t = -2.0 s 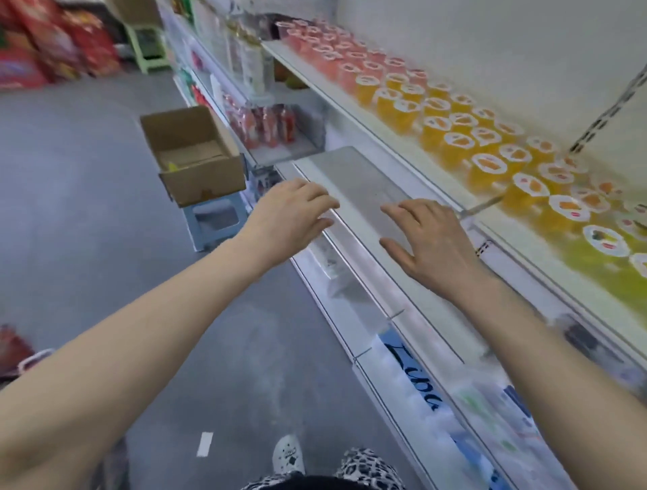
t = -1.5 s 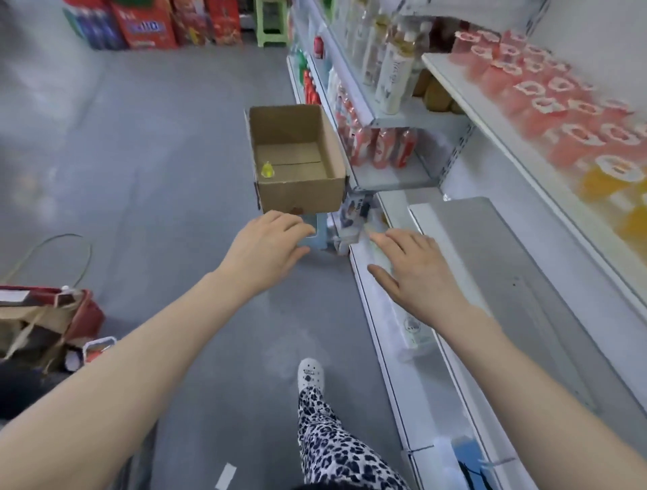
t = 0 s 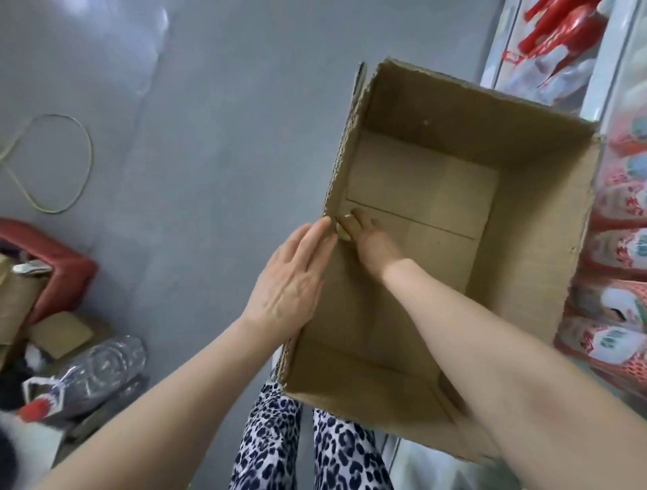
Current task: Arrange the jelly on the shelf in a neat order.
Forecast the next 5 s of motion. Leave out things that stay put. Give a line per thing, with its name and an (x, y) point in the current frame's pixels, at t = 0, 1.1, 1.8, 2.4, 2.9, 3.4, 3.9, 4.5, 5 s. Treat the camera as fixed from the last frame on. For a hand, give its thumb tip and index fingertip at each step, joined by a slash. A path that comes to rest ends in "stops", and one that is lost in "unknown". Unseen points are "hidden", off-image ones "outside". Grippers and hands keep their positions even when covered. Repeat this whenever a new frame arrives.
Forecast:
green jelly cup: (344, 228) outside hidden hidden hidden hidden hidden hidden hidden
left hand: (321, 274)/(328, 232) (317, 481)/(374, 451) unknown
right hand: (360, 242)/(338, 218) outside unknown

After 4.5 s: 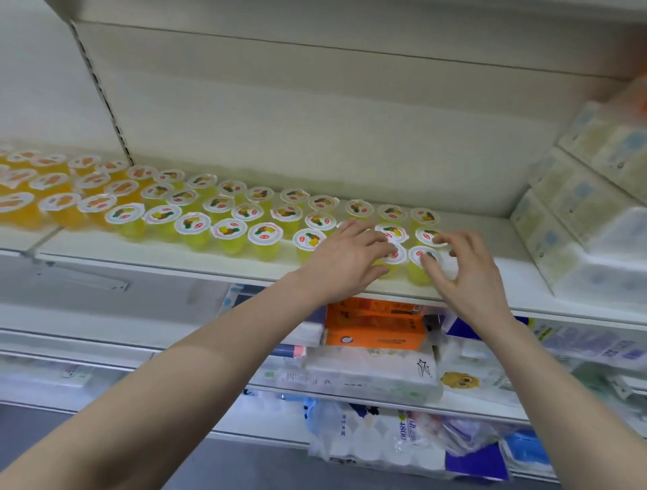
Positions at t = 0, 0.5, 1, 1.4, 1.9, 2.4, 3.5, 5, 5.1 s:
left hand: (387, 265)/(388, 248) (397, 204)/(393, 192) (399, 209)/(394, 193) (377, 190)/(369, 173) (370, 206)/(361, 187) (322, 187)/(316, 175) (302, 193)/(303, 181) (375, 219)/(377, 207) (377, 223)/(378, 212)
right hand: (424, 258)/(433, 245) (415, 214)/(420, 200) (411, 214)/(413, 201) (407, 204)/(409, 191) (394, 218)/(388, 199) (381, 203)/(378, 184) (328, 208)/(319, 188) (423, 229)/(419, 210) (418, 236)/(422, 223)

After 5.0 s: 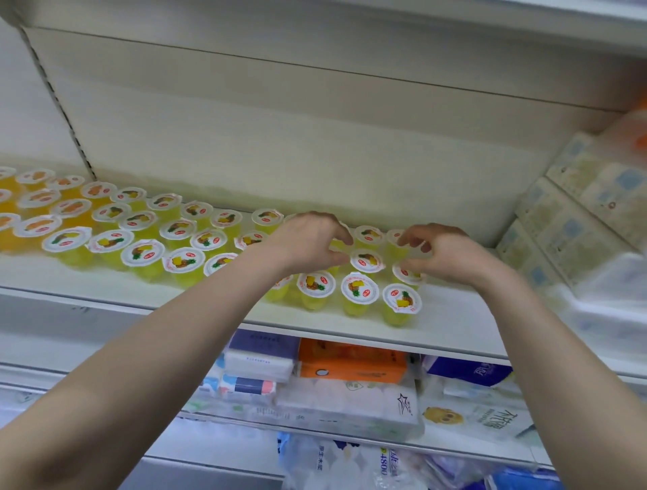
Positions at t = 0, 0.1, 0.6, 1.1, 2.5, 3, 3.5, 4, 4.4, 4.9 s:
green jelly cup: (220, 266) (220, 266) (220, 266) (220, 266) (220, 266) (220, 266) (220, 266) (224, 270) (227, 274) (230, 283)
left hand: (349, 254)/(352, 239) (350, 259)/(354, 246) (361, 294)/(360, 261) (370, 313)/(362, 281) (279, 305)/(271, 271) (273, 300)/(265, 280) (214, 277)/(198, 249) (187, 280)/(183, 259) (179, 285)/(176, 262) (190, 238)/(192, 221)
right hand: (402, 265)/(398, 244) (397, 274)/(402, 257) (397, 265)/(406, 253) (399, 317)/(405, 294) (322, 260)/(326, 243) (311, 261)/(318, 246) (286, 265)/(290, 248) (214, 281)/(233, 262) (215, 287)/(228, 265) (268, 234)/(270, 220)

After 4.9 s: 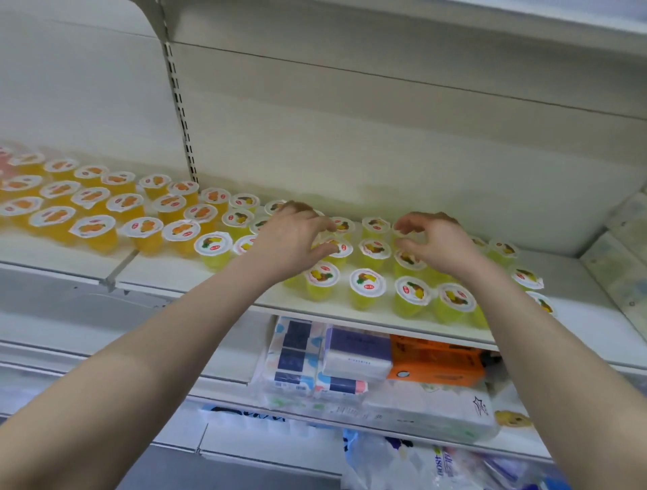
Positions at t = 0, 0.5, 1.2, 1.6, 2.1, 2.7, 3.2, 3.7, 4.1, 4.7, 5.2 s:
green jelly cup: (321, 278) (321, 278) (321, 278) (321, 278) (321, 278) (321, 278) (321, 278) (321, 278) (321, 278) (321, 278) (287, 260)
green jelly cup: (341, 226) (341, 226) (344, 221) (343, 218) (312, 217) (309, 212) stops
green jelly cup: (338, 250) (335, 247) (321, 253) (321, 253) (321, 253) (321, 253) (321, 253) (314, 240) (301, 232) (292, 229) (292, 229)
green jelly cup: (374, 252) (371, 251) (358, 262) (358, 262) (358, 262) (358, 262) (358, 262) (354, 257) (352, 252) (347, 243) (336, 240)
left hand: (338, 245)/(330, 228) (344, 252)/(341, 233) (357, 225)/(349, 214) (351, 217)/(349, 208) (287, 204)/(291, 194) (282, 209)/(292, 191) (277, 207)/(284, 193) (274, 228)/(280, 210) (268, 225)/(264, 218) (276, 256)/(285, 235) (280, 272)/(287, 239)
right hand: (398, 242)/(396, 228) (369, 262)/(375, 245) (373, 233)/(374, 215) (372, 234)/(372, 219) (324, 215)/(324, 200) (300, 214)/(309, 207) (303, 205)/(310, 194) (298, 238)/(302, 218) (289, 236)/(295, 222) (327, 249)/(337, 233) (325, 250)/(335, 237)

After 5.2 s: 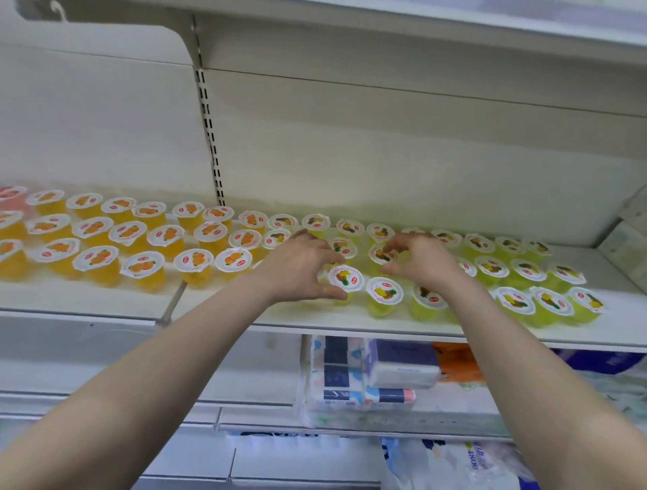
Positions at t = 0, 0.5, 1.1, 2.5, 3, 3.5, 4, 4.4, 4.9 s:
green jelly cup: hidden hidden (339, 281) hidden hidden hidden (305, 279) stops
green jelly cup: hidden hidden (308, 271) (308, 281) (273, 273) (263, 279) stops
orange jelly cup: hidden hidden hidden hidden (236, 265) (226, 272) stops
left hand: (346, 296)/(342, 261) (348, 296)/(342, 268) (307, 293)/(302, 253) (256, 288)/(259, 243) (236, 272)/(233, 244) (224, 283)/(227, 249) (205, 283)/(217, 251) (219, 243)/(224, 228) (245, 246)/(246, 226)
right hand: (379, 268)/(385, 253) (380, 307)/(376, 272) (336, 301)/(340, 271) (287, 296)/(296, 258) (261, 288)/(274, 261) (253, 298)/(265, 260) (284, 295)/(297, 265) (287, 253)/(297, 228) (269, 251)/(277, 231)

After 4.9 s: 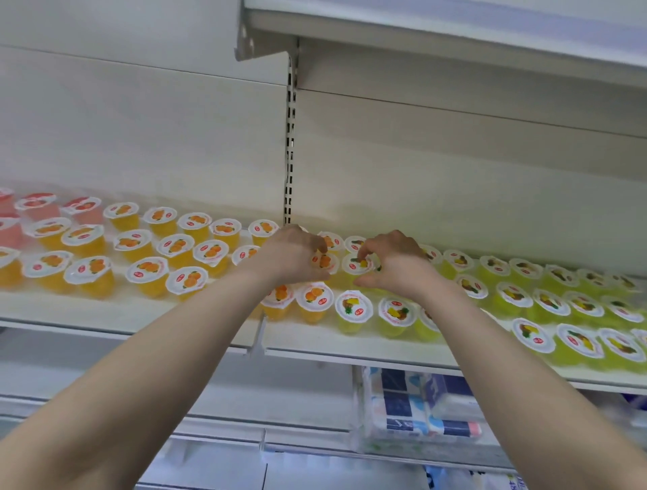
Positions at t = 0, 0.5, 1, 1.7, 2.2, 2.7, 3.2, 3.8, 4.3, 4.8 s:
green jelly cup: (434, 320) (434, 320) (434, 320) (434, 320) (434, 320) (434, 320) (434, 320) (434, 320) (433, 317) (481, 328)
green jelly cup: (396, 315) (396, 315) (396, 315) (396, 315) (396, 315) (396, 315) (396, 315) (396, 315) (395, 312) (442, 320)
left hand: (330, 271)/(325, 248) (319, 273)/(320, 251) (335, 241)/(331, 224) (335, 240)/(331, 226) (347, 247)/(350, 234) (366, 272)/(360, 255) (379, 271)/(376, 255) (396, 282)/(392, 269) (409, 334)/(396, 295) (427, 323)/(416, 283)
right hand: (354, 278)/(359, 255) (348, 282)/(352, 266) (364, 244)/(364, 232) (371, 233)/(373, 225) (377, 254)/(383, 239) (383, 286)/(380, 258) (429, 266)/(425, 252) (430, 276)/(432, 256) (429, 330)/(423, 294) (475, 299)/(472, 286)

